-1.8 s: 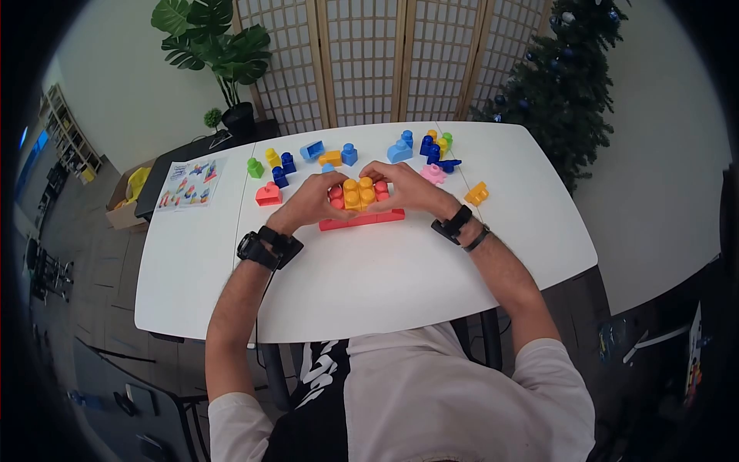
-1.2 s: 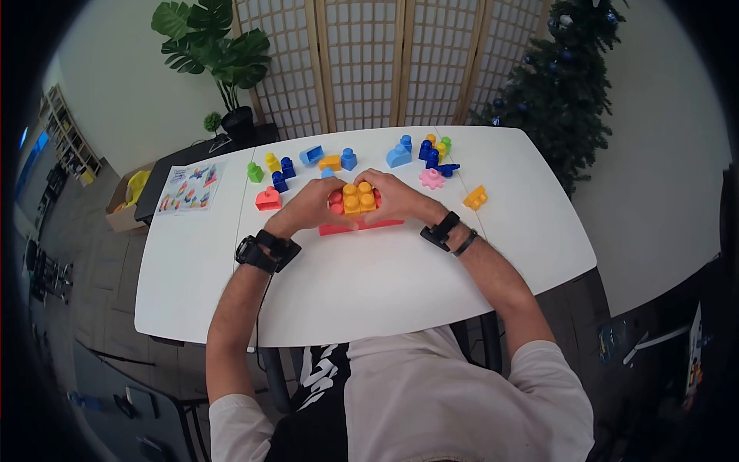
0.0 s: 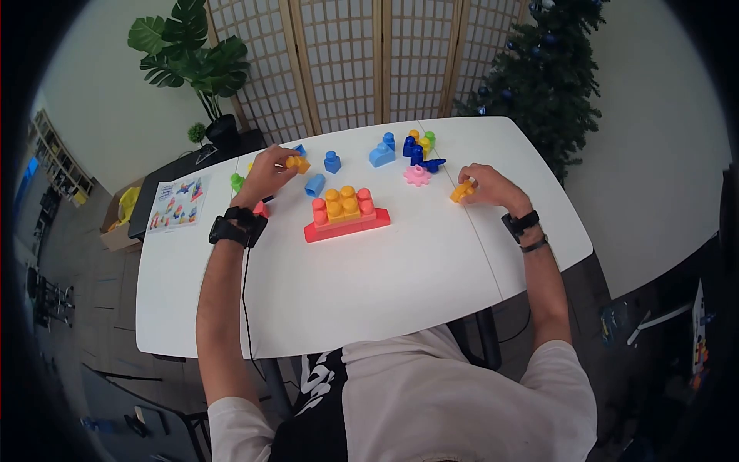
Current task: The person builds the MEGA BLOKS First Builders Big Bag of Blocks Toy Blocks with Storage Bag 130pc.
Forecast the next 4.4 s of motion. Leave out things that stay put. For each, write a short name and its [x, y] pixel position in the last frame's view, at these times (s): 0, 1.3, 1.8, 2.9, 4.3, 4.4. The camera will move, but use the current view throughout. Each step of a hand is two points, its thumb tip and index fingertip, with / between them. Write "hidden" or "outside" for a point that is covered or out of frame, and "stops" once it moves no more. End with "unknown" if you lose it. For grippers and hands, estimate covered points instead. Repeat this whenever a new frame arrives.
orange single-stud block: [298, 163] [318, 196] stops
orange single-stud block: [413, 135] [377, 156] [364, 191] stops
orange two-stud block: [463, 191] hidden [467, 189] [453, 172] [339, 190] [338, 190]
left hand: [296, 165]/[298, 151] [313, 198]/[317, 186] [314, 199]/[318, 184] [287, 192]/[287, 173] [337, 225]/[336, 184] [337, 224]/[336, 182]
right hand: [463, 199]/[463, 180] [382, 143]/[380, 138] [362, 185]/[360, 179] [463, 178]/[457, 164] [350, 226]/[345, 185] [349, 226]/[344, 185]

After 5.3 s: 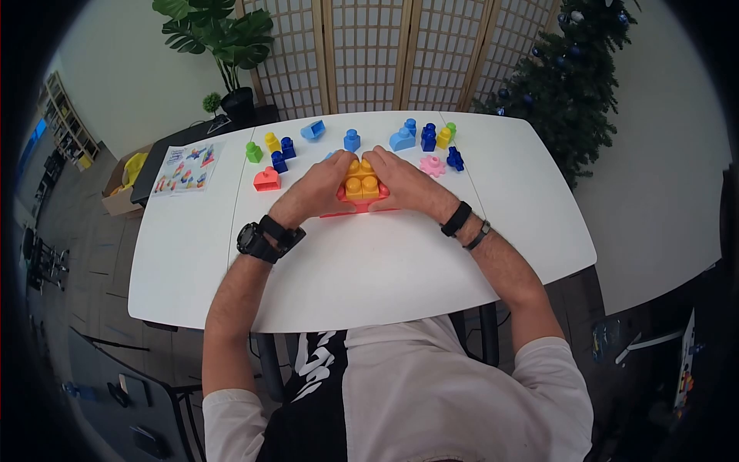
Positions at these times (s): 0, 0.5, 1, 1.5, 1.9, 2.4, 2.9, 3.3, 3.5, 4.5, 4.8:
yellow single-stud block: [271, 142] [271, 142] [271, 142] [271, 142] [271, 142] [273, 145] [306, 129] [334, 160] stops
yellow single-stud block: [443, 137] [443, 137] [443, 137] [443, 137] [443, 140] [444, 143] [419, 119] [387, 150] stops
left hand: [353, 204]/[355, 163] [354, 205]/[358, 159] [353, 204]/[359, 158] [353, 205]/[358, 161] [340, 144]/[325, 110] [270, 141]/[270, 135] [297, 126]/[299, 112] [329, 160]/[338, 148] [328, 160]/[337, 148] [335, 179]/[344, 147] [329, 142]/[329, 122]
right hand: [373, 205]/[366, 159] [377, 203]/[365, 159] [380, 201]/[365, 160] [379, 202]/[366, 161] [413, 126]/[413, 115] [445, 137]/[450, 133] [426, 117]/[426, 106] [390, 150]/[388, 138] [388, 154]/[386, 143] [390, 151]/[389, 136] [427, 125]/[431, 111]

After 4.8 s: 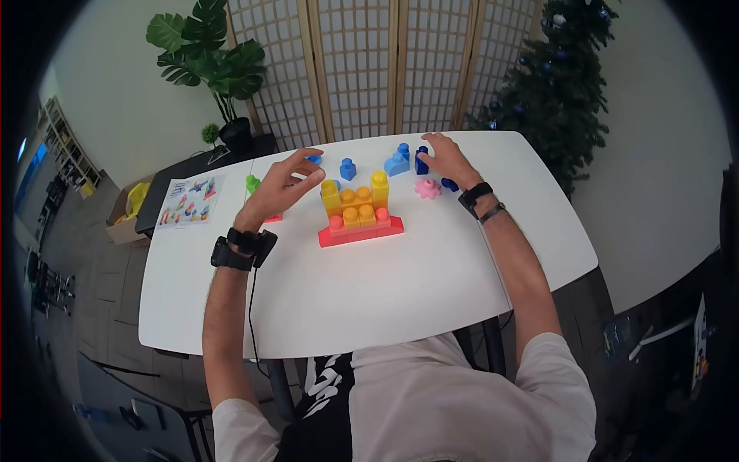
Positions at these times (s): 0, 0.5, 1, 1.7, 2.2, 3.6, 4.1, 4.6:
dark blue single-stud block: [421, 155] [419, 155] [422, 142] [345, 172] [346, 189] stops
dark blue single-stud block: [421, 166] [419, 164] [420, 152] [365, 172] [363, 185] stops
left hand: [324, 174]/[323, 154] [308, 158]/[307, 146] [315, 163]/[313, 146] [349, 185]/[348, 163] [351, 205]/[347, 175] [347, 199]/[340, 195] [342, 192]/[343, 180] [272, 149]/[272, 139]
right hand: [419, 148]/[422, 133] [418, 159]/[421, 147] [424, 148]/[421, 133] [356, 179]/[350, 150] [366, 196]/[358, 161] [360, 205]/[360, 176] [357, 203]/[357, 175] [416, 117]/[414, 109]

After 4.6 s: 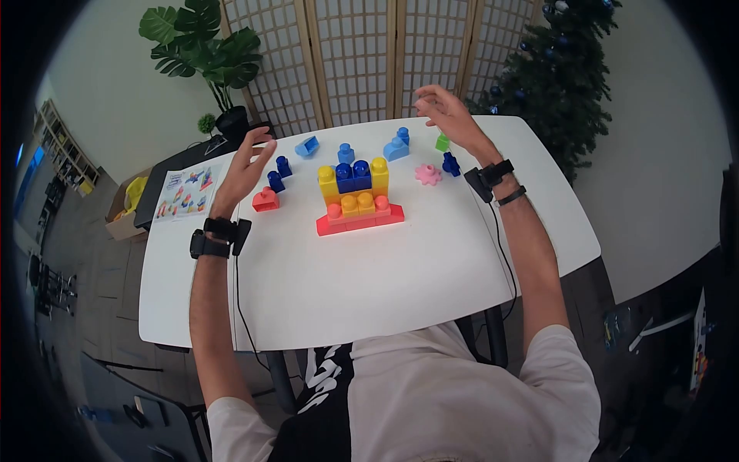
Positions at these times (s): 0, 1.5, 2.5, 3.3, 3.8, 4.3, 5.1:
blue single-stud block: [345, 152] [328, 165] hidden [325, 166] stops
blue single-stud block: [403, 135] [403, 135] [375, 156] [392, 162] [401, 165] stops
light blue sloped block: [395, 149] [395, 149] [395, 149] [374, 152] stops
light blue single-stud block: hidden [314, 167] [306, 187] stops
left hand: [267, 136]/[268, 126] [316, 174]/[318, 161] [323, 165]/[322, 141] [281, 171]/[272, 144] [285, 182]/[284, 159] [290, 183]/[288, 165] [289, 172]/[288, 162]
right hand: [416, 101]/[413, 92] [435, 125]/[431, 114] [378, 165]/[366, 145] [380, 159]/[370, 140] [387, 143]/[387, 118] [393, 137]/[389, 127] [406, 139]/[408, 140]

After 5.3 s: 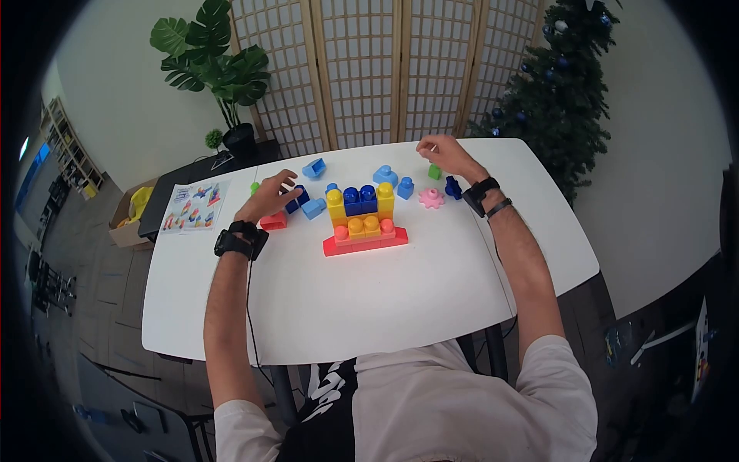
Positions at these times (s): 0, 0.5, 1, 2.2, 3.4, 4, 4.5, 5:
dark blue single-stud block: [291, 204] [291, 204] [291, 204] hidden [290, 158] [344, 175] [350, 185] [350, 187]
dark blue single-stud block: [301, 195] [301, 195] [301, 195] hidden [305, 155] [367, 172] [368, 184] [368, 187]
green single-stud block: [254, 187] [254, 187] [258, 170] [332, 194] stops
green single-stud block: [434, 172] [435, 169] [423, 153] [384, 185] stops
left hand: [298, 188]/[294, 177] [248, 146]/[244, 138] [256, 163]/[253, 157] [329, 186]/[335, 172] [303, 160]/[296, 145] [358, 184]/[360, 154] [359, 202]/[352, 174] [358, 206]/[358, 176]
right hand: [420, 153]/[419, 153] [440, 168]/[439, 157] [424, 147]/[421, 138] [389, 182]/[382, 168] [395, 143]/[390, 132] [366, 170]/[363, 157] [365, 184]/[369, 172] [365, 197]/[368, 170]

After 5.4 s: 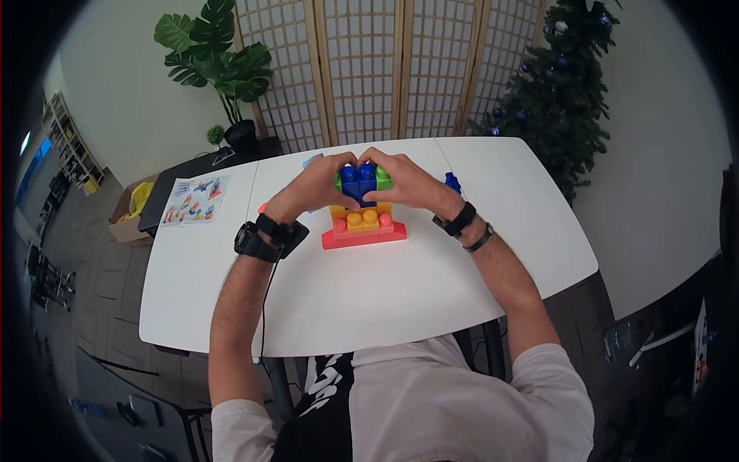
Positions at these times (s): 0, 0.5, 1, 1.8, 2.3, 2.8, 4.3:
blue single-stud block: hidden hidden hidden [341, 144] [348, 164] [348, 171] [348, 171]
blue single-stud block: [403, 184] [403, 184] [405, 181] [371, 141] [367, 162] [367, 171] [367, 171]
light blue sloped block: [392, 170] [392, 170] [392, 170] [392, 170] hidden hidden [356, 154]
light blue single-stud block: [313, 201] [313, 201] [313, 201] [313, 201] [313, 201] [313, 201] [355, 117]
left hand: [357, 209]/[359, 170] [326, 131]/[319, 108] [325, 194]/[324, 172] [343, 152]/[344, 132] [351, 180]/[349, 157] [308, 125]/[313, 107] [352, 126]/[351, 108]
right hand: [366, 197]/[362, 164] [405, 132]/[408, 108] [405, 188]/[407, 166] [373, 152]/[370, 130] [368, 174]/[365, 151] [383, 164]/[391, 143] [355, 166]/[357, 141]

